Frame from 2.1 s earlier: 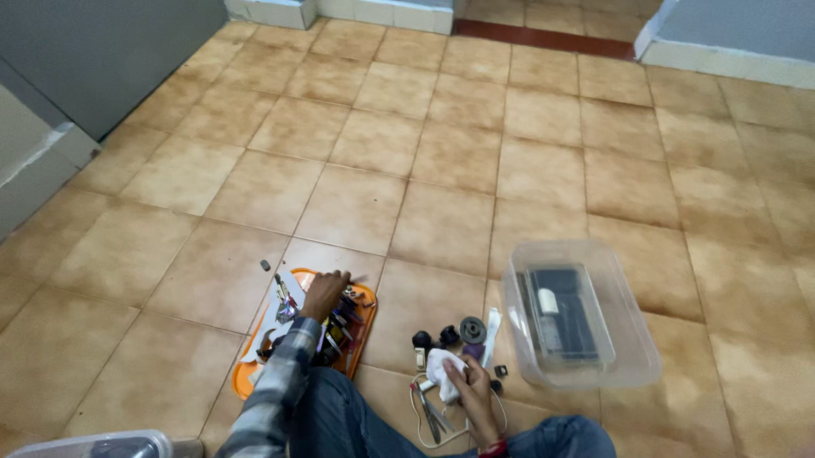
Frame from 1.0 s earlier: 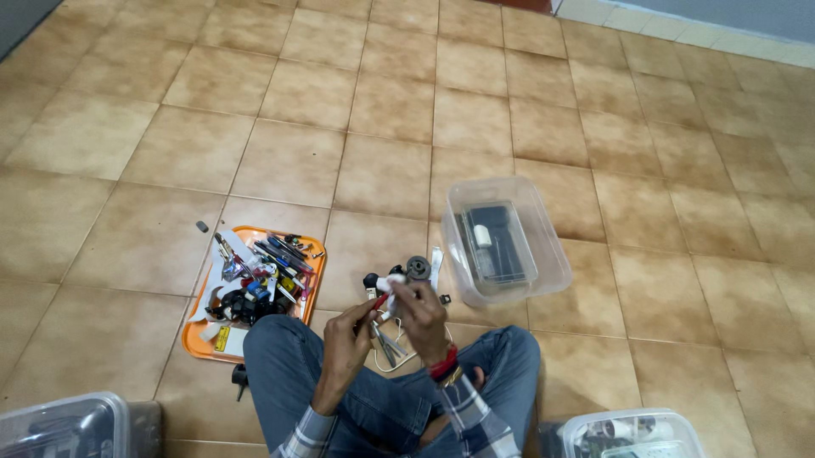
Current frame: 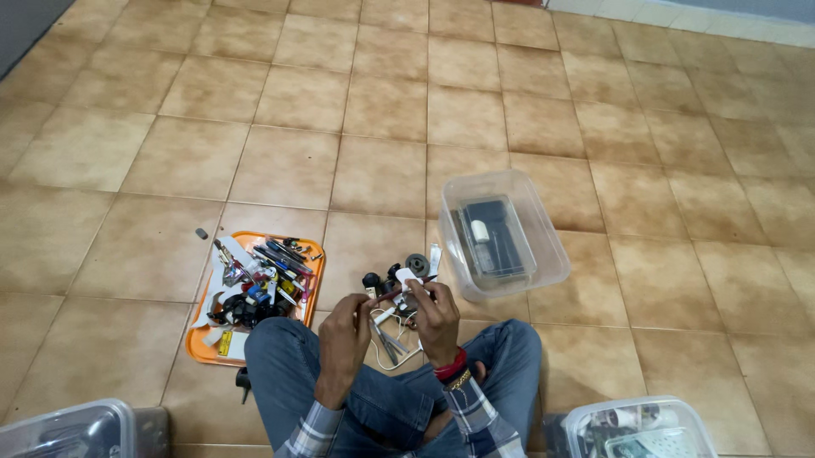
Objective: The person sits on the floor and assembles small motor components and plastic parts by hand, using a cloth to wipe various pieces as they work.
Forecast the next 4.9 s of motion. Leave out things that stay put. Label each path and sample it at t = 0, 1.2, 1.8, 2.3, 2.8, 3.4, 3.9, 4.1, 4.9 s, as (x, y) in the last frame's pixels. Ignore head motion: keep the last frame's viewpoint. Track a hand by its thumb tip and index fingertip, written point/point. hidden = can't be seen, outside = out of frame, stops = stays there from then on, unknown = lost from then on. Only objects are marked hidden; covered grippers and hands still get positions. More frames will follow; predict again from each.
white wiping cloth: (407, 277) (427, 266) (435, 277) (419, 294) (440, 294) (420, 301) (414, 296) (405, 280) (419, 281)
red pen: (386, 296) (398, 289) (391, 298) (375, 334) (383, 336) stops
slim grey pen: hidden hidden hidden hidden hidden hidden (312, 229) (357, 251) (404, 280)
left hand: (371, 303)/(364, 303) (373, 288)/(375, 305) (373, 296)/(374, 305) (366, 309)/(367, 305) (325, 255)/(328, 252) (309, 251)/(315, 248) (309, 235)/(307, 229) (333, 264)/(331, 256) (378, 289)/(378, 282)
right hand: (422, 297)/(412, 276) (436, 280)/(428, 263) (442, 277)/(438, 265) (434, 290)/(436, 288) (428, 289)/(427, 288) (434, 288)/(428, 285) (417, 286)/(407, 280) (403, 277)/(405, 263) (424, 285)/(417, 267)

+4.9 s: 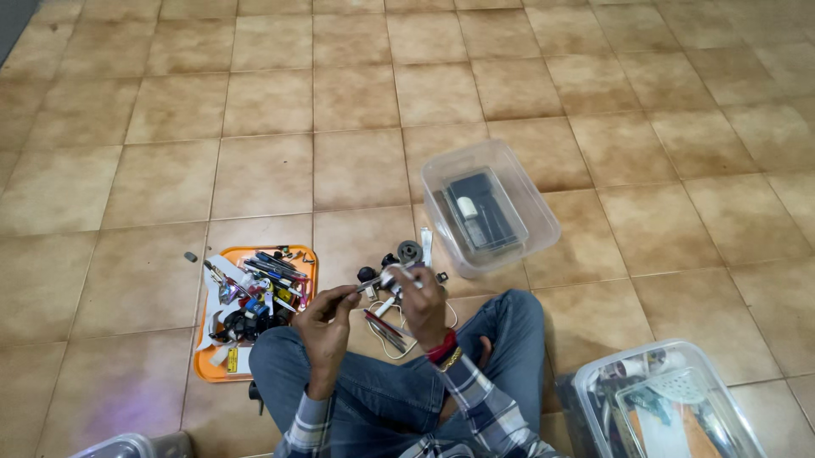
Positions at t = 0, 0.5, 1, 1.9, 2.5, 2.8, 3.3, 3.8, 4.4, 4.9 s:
white wiping cloth: (395, 277) (401, 283) (402, 278) (424, 293) (402, 289) (388, 282) (376, 276) (356, 279) (398, 277) (400, 267)
slim grey pen: (373, 282) (375, 290) (376, 292) (368, 332) (364, 317) (364, 317) (364, 317) (364, 317) hidden hidden
black pen with white end: hidden hidden hidden hidden hidden hidden (275, 248) (318, 283) (349, 288) (365, 282)
left hand: (353, 294)/(351, 287) (365, 300)/(364, 290) (367, 303)/(366, 301) (357, 320)/(353, 321) (290, 275)/(290, 273) (290, 289)/(292, 284) (285, 263)/(285, 255) (317, 287)/(314, 283) (347, 287)/(346, 283) (349, 288)/(350, 288)
right hand: (400, 281)/(390, 265) (409, 286)/(396, 269) (408, 288)/(393, 271) (421, 287)/(418, 275) (398, 283)/(393, 272) (387, 276)/(381, 266) (371, 276)/(368, 264) (365, 287)/(352, 269) (405, 279)/(397, 261) (407, 275)/(391, 257)

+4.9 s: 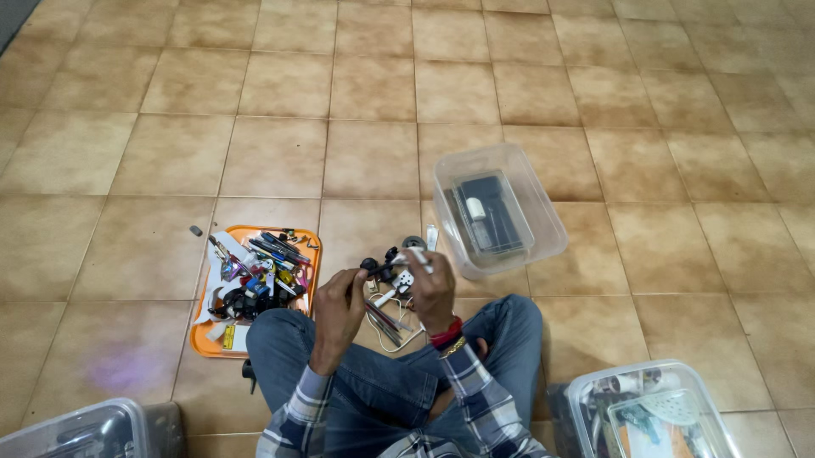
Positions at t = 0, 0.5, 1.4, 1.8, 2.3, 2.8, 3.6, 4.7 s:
white wiping cloth: (413, 258) (404, 262) (413, 284) (403, 276) (392, 268) (375, 270) (384, 279) (426, 268)
black pen with white end: (383, 267) (375, 269) (377, 314) (373, 304) stops
pink pen: hidden hidden hidden hidden (303, 243) (323, 254) (363, 274) (357, 281)
left hand: (362, 273)/(363, 274) (364, 273)/(364, 268) (370, 303)/(375, 300) (324, 257)/(328, 254) (313, 251)/(313, 251) (302, 255)/(303, 247) (350, 274)/(351, 271) (344, 280)/(344, 279)
right hand: (419, 267)/(405, 248) (410, 274)/(397, 254) (414, 278)/(407, 270) (405, 271)/(398, 264) (394, 265)/(387, 256) (377, 268)/(370, 256) (389, 284)/(379, 267) (435, 276)/(426, 260)

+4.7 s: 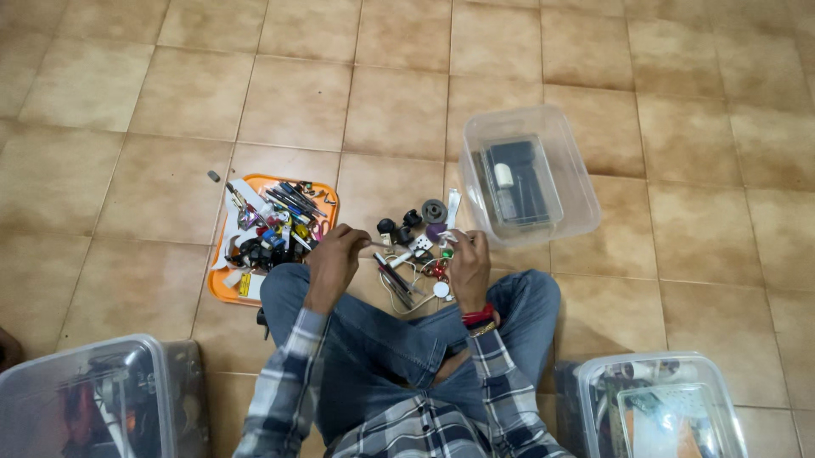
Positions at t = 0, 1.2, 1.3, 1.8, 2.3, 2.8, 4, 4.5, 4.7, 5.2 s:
white wiping cloth: (451, 238) (418, 235) (418, 234) (407, 235) (422, 232) (430, 239) (433, 234) (443, 239) (441, 249) (436, 245)
light blue pen: hidden (313, 191) (314, 192) (350, 207) (385, 232) (398, 238) (405, 242) (385, 258) (391, 275) (396, 269)
left hand: (365, 242)/(366, 241) (333, 205)/(332, 204) (335, 204)/(334, 203) (329, 207)/(329, 200) (365, 232)/(365, 224) (382, 234)/(379, 228) (391, 237)/(389, 240) (370, 242)/(370, 244) (380, 263)/(382, 262) (339, 211)/(341, 205)
right hand: (459, 248)/(452, 229) (418, 233)/(415, 221) (418, 234)/(415, 222) (408, 234)/(406, 222) (429, 240)/(423, 226) (443, 252)/(437, 233) (440, 247)/(436, 230) (449, 243)/(445, 233) (439, 245)/(440, 237) (436, 243)/(440, 237)

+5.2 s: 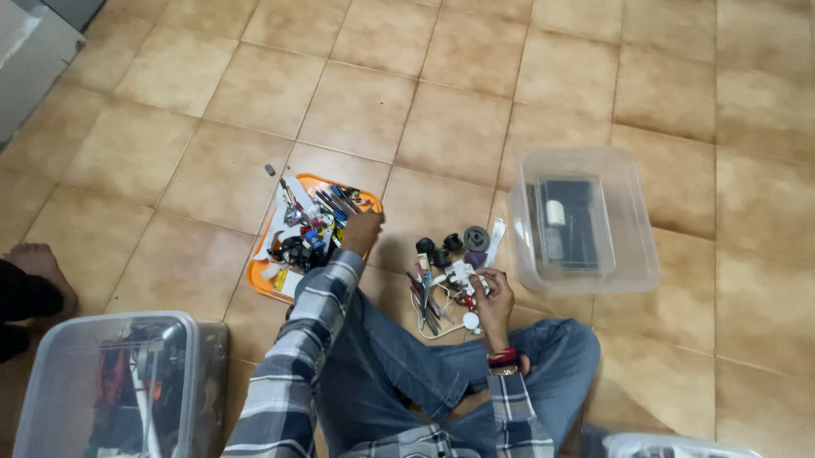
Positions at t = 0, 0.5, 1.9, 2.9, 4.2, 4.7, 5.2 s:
white wiping cloth: (472, 280) (461, 270) (481, 273) (464, 264) (438, 283) (463, 279) (486, 269)
dark blue pen: hidden (347, 200) (426, 300) (421, 289) hidden hidden hidden
cream pen: hidden hidden hidden (353, 198) (440, 286) (474, 277) (466, 284)
left hand: (380, 227)/(382, 221) (353, 211)/(354, 210) (422, 288)/(431, 285) (360, 217)/(362, 217) (429, 273)/(436, 266) (437, 284)/(444, 291) (439, 286)/(443, 288)
right hand: (473, 278)/(478, 272) (462, 266)/(465, 260) (484, 273)/(488, 265) (464, 260)/(469, 254) (450, 285)/(446, 267) (465, 275)/(468, 262) (484, 269)/(492, 255)

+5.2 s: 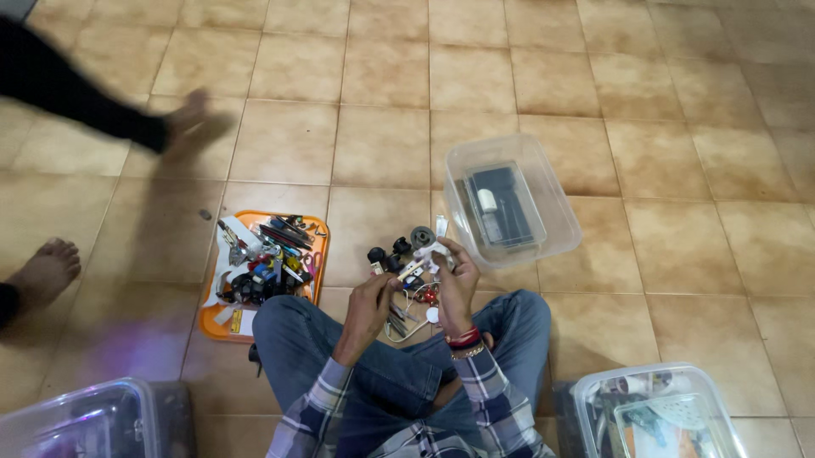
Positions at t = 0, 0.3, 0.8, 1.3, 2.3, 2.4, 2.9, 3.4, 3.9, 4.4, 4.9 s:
white wiping cloth: (433, 256) (416, 270) (436, 259) (423, 266) (411, 270) (409, 271) (383, 264) (371, 282) (393, 292) (416, 293) (413, 288)
cream pen: (413, 267) (419, 265) (387, 300) (383, 294) stops
teal pen: hidden hidden hidden hidden (280, 229) (281, 231) (309, 240) (349, 280) (355, 275) (384, 301) (382, 290)
left hand: (393, 281)/(398, 282) (399, 280)/(400, 279) (367, 289)/(371, 288) (336, 251)/(340, 249) (307, 242)/(306, 242) (308, 243)/(307, 238) (296, 241)/(297, 237) (345, 278)/(344, 266) (338, 270)/(340, 260) (381, 294)/(378, 291) (318, 242)/(322, 240)
right hand: (431, 256)/(435, 242) (414, 269)/(416, 260) (439, 256)/(441, 246) (420, 267)/(420, 254) (409, 273)/(406, 261) (409, 272)/(407, 260) (385, 266)/(382, 251) (383, 287)/(373, 272) (408, 294)/(400, 282) (420, 293)/(420, 283) (420, 285)/(420, 276)

